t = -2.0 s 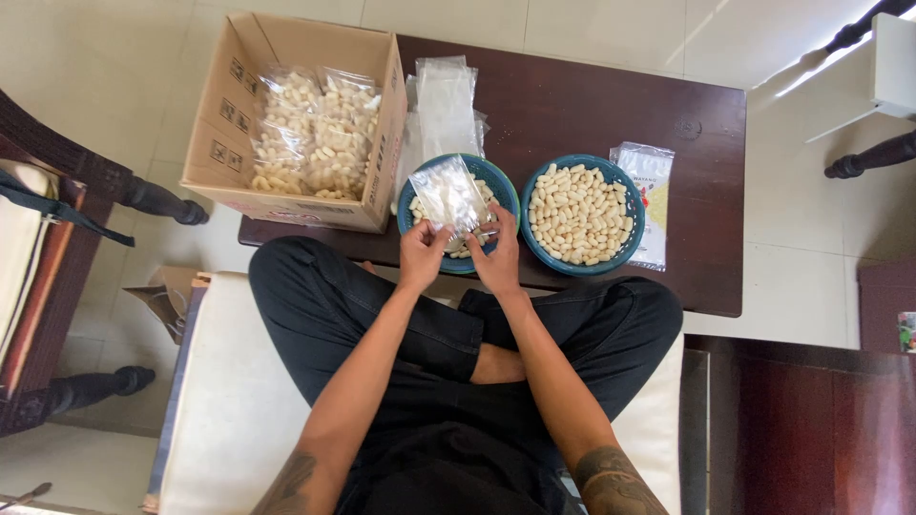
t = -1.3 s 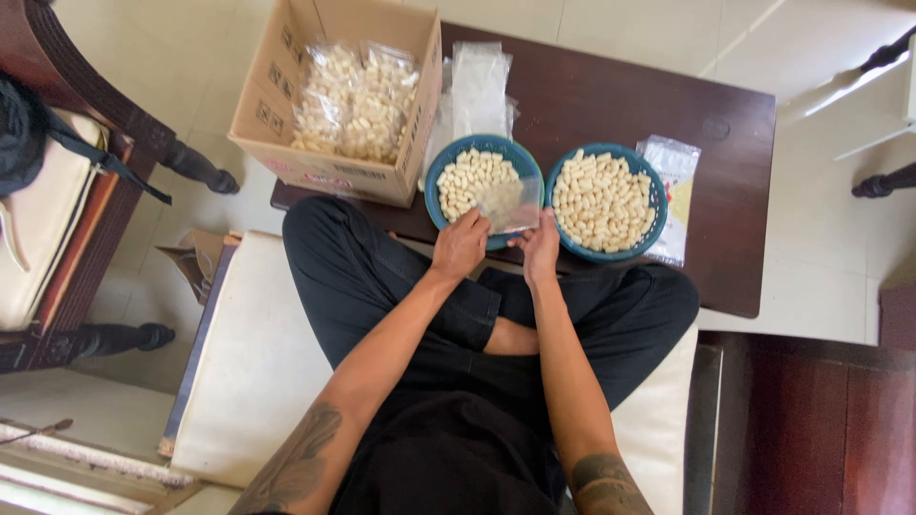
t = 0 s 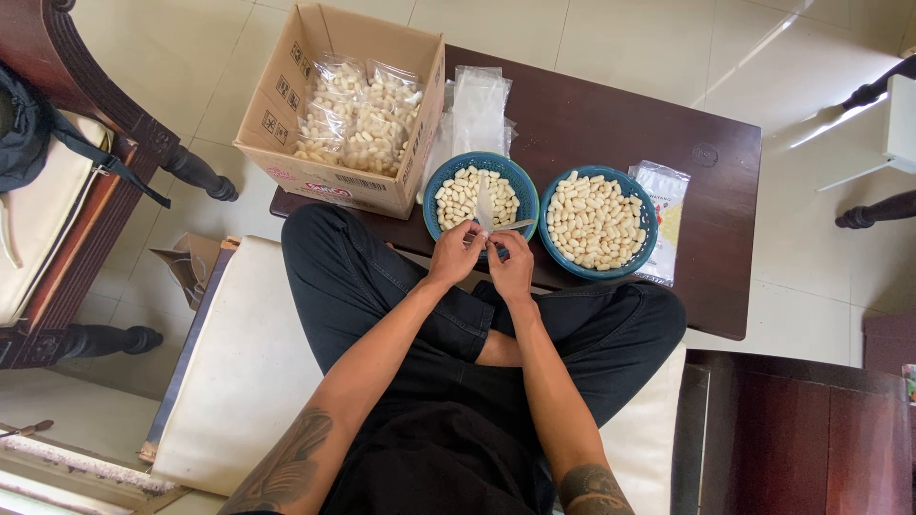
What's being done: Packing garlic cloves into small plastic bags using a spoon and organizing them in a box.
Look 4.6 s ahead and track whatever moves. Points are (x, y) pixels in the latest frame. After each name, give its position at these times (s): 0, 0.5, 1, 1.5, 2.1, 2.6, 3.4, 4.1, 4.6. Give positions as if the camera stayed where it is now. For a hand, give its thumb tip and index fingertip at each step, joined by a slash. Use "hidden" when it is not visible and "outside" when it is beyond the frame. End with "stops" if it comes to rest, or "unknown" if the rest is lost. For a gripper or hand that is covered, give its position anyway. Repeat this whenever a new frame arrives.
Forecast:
small clear plastic bag: (484, 210) (482, 211) (483, 210) (477, 208) (481, 234) (467, 209) (507, 229) (489, 229) (475, 251)
left hand: (485, 235)/(483, 237) (484, 236)/(483, 239) (485, 238)/(482, 243) (477, 231)/(471, 226) (476, 238)/(470, 247) (486, 241)/(477, 250) (504, 258)/(488, 265) (441, 205)/(456, 193) (439, 214)/(469, 198)
right hand: (489, 241)/(488, 239) (492, 242)/(491, 238) (494, 239)/(491, 237) (496, 241)/(494, 240) (497, 251)/(489, 256) (486, 247)/(488, 227) (549, 232)/(514, 209) (564, 233)/(507, 210) (544, 241)/(476, 227)

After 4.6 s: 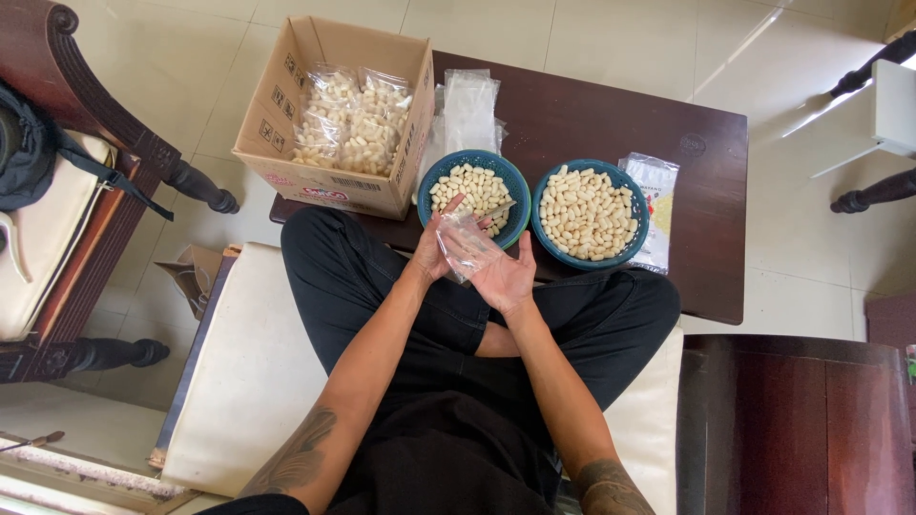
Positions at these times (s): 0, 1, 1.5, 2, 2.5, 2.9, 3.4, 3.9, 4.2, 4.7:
small clear plastic bag: (467, 243) (474, 249) (471, 242) (473, 240) (469, 239) (470, 240) (479, 238) (496, 243) (488, 230) (495, 230)
left hand: (430, 208)/(460, 193) (457, 213)/(467, 211) (444, 204)/(464, 208) (448, 204)/(467, 212) (437, 203)/(465, 210) (434, 202)/(464, 211) (434, 204)/(449, 208) (504, 266)/(493, 236) (485, 246)/(481, 248) (479, 247)/(470, 254)
right hand: (533, 229)/(466, 220) (445, 271)/(450, 234) (492, 249)/(512, 227) (484, 251)/(492, 243) (494, 249)/(490, 248) (496, 248)/(495, 245) (516, 245)/(515, 242) (521, 241)/(519, 239) (503, 242)/(500, 239) (505, 240)/(510, 235)

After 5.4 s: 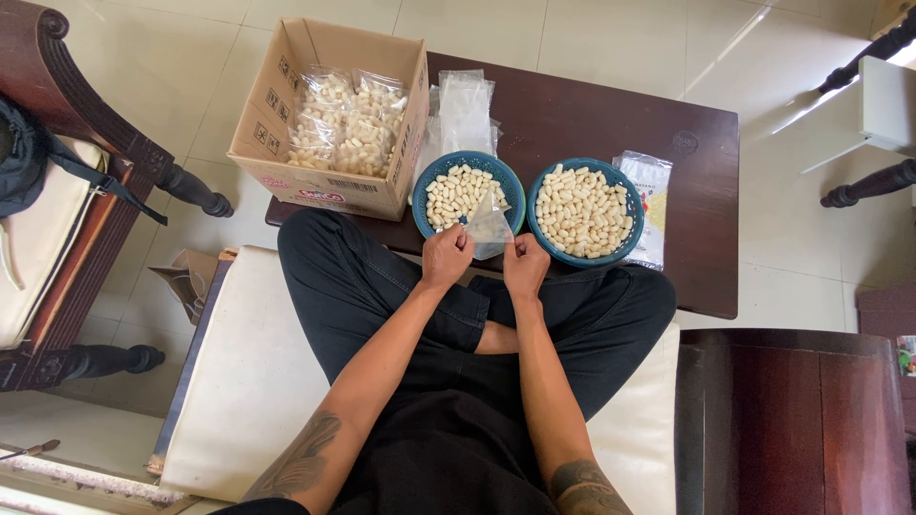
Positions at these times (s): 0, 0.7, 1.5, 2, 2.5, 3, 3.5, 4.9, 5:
small clear plastic bag: (488, 226) (479, 219) (483, 222) (485, 221) (488, 215) (455, 234) (425, 214) stops
metal spoon: (494, 212) (494, 212) (494, 212) (494, 212) (494, 212) (494, 212) (474, 218) (504, 208) (505, 204)
left hand: (466, 235)/(457, 250) (464, 230)/(455, 245) (473, 247)/(466, 242) (472, 245)/(466, 241) (482, 233)/(463, 232) (427, 191)/(452, 200) (386, 193)/(425, 197) (372, 208)/(417, 210) (374, 207)/(418, 205)
right hand: (505, 240)/(509, 248) (499, 236)/(499, 249) (500, 236)/(500, 258) (503, 238)/(501, 256) (503, 232)/(500, 251) (482, 232)/(490, 244) (473, 204)/(481, 202) (520, 223)/(522, 216) (523, 221)/(522, 218)

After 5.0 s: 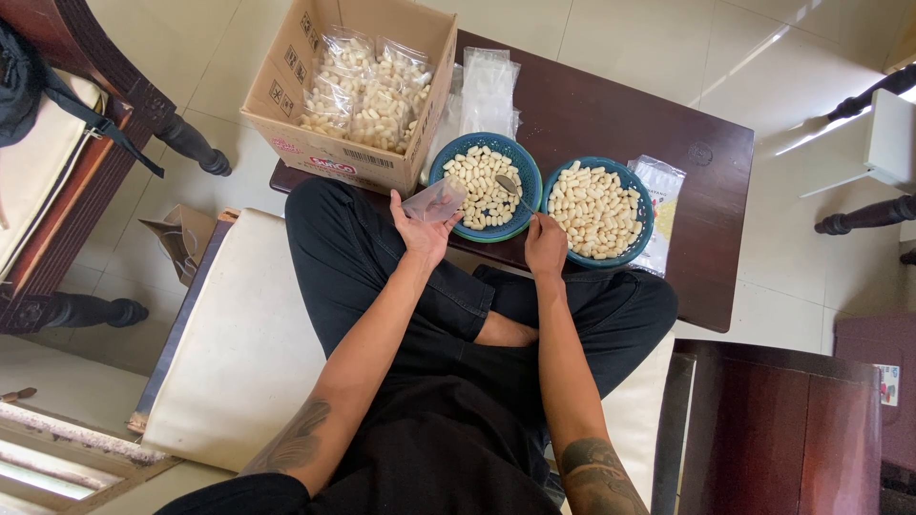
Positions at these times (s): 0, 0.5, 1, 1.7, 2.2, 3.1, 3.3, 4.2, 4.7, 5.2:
small clear plastic bag: (434, 203) (427, 182) (433, 188) (453, 197) (472, 198) (462, 189) (464, 205) (456, 194) stops
metal spoon: (520, 197) (518, 203) (502, 206) (537, 188) (517, 194) (535, 186) (511, 221) (519, 211) (533, 202) (518, 197)
left hand: (388, 186)/(432, 188) (391, 187)/(424, 190) (402, 188)/(428, 196) (413, 188)/(450, 196) (447, 194)/(447, 196) (437, 183)/(435, 182) (437, 191)/(443, 199) (423, 194)/(431, 196) stops
right hand: (537, 216)/(536, 213) (545, 207)/(537, 216) (524, 206)/(512, 214) (577, 200)/(559, 207) (555, 194)/(541, 205) (569, 199)/(548, 216) (532, 215)/(522, 231) (548, 216)/(534, 225) (567, 209)/(549, 219) (554, 205)/(538, 212)

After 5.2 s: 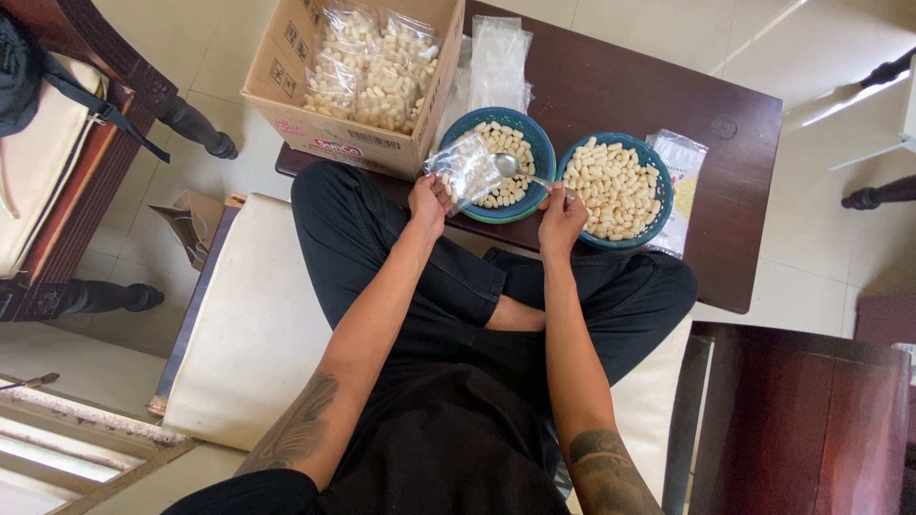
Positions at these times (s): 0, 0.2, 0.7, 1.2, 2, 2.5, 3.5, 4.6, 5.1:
metal spoon: (524, 175) (529, 183) (508, 196) (522, 180) (485, 177) (511, 187) (531, 178) (513, 192) (505, 195)
right hand: (562, 182)/(545, 189) (557, 189)/(543, 205) (538, 193)/(526, 202) (558, 190)/(544, 196) (513, 182)/(503, 188) (542, 189)/(530, 207) (561, 184)/(547, 192) (546, 190)/(533, 202) (536, 195)/(523, 204)

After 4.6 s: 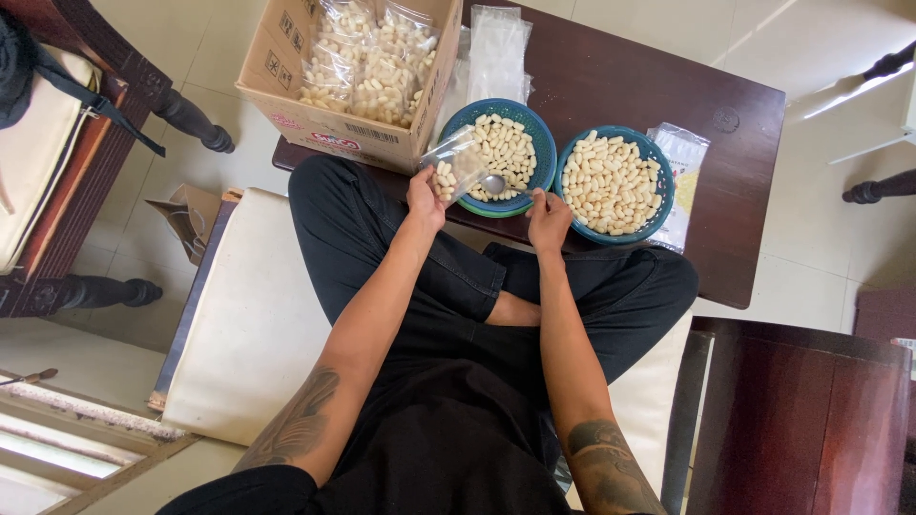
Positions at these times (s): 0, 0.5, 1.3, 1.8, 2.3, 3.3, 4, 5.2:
small clear plastic bag: (455, 164) (455, 162) (462, 161) (478, 171) (457, 155) stops
metal spoon: (510, 189) (501, 192) (533, 171) (495, 165) (523, 170) (514, 182) (528, 167) (501, 194)
left hand: (430, 161)/(436, 171) (428, 158)/(435, 166) (445, 158)/(435, 165) (462, 168)/(454, 167) (444, 156)/(438, 163) (438, 157)/(441, 158) (447, 165)/(434, 172) (441, 164)/(435, 166)
right hand: (543, 187)/(529, 200) (532, 192)/(519, 201) (568, 176)/(551, 186) (523, 161)/(511, 173) (548, 171)/(540, 186) (549, 183)/(536, 192) (560, 171)/(545, 184) (526, 189)/(516, 201)

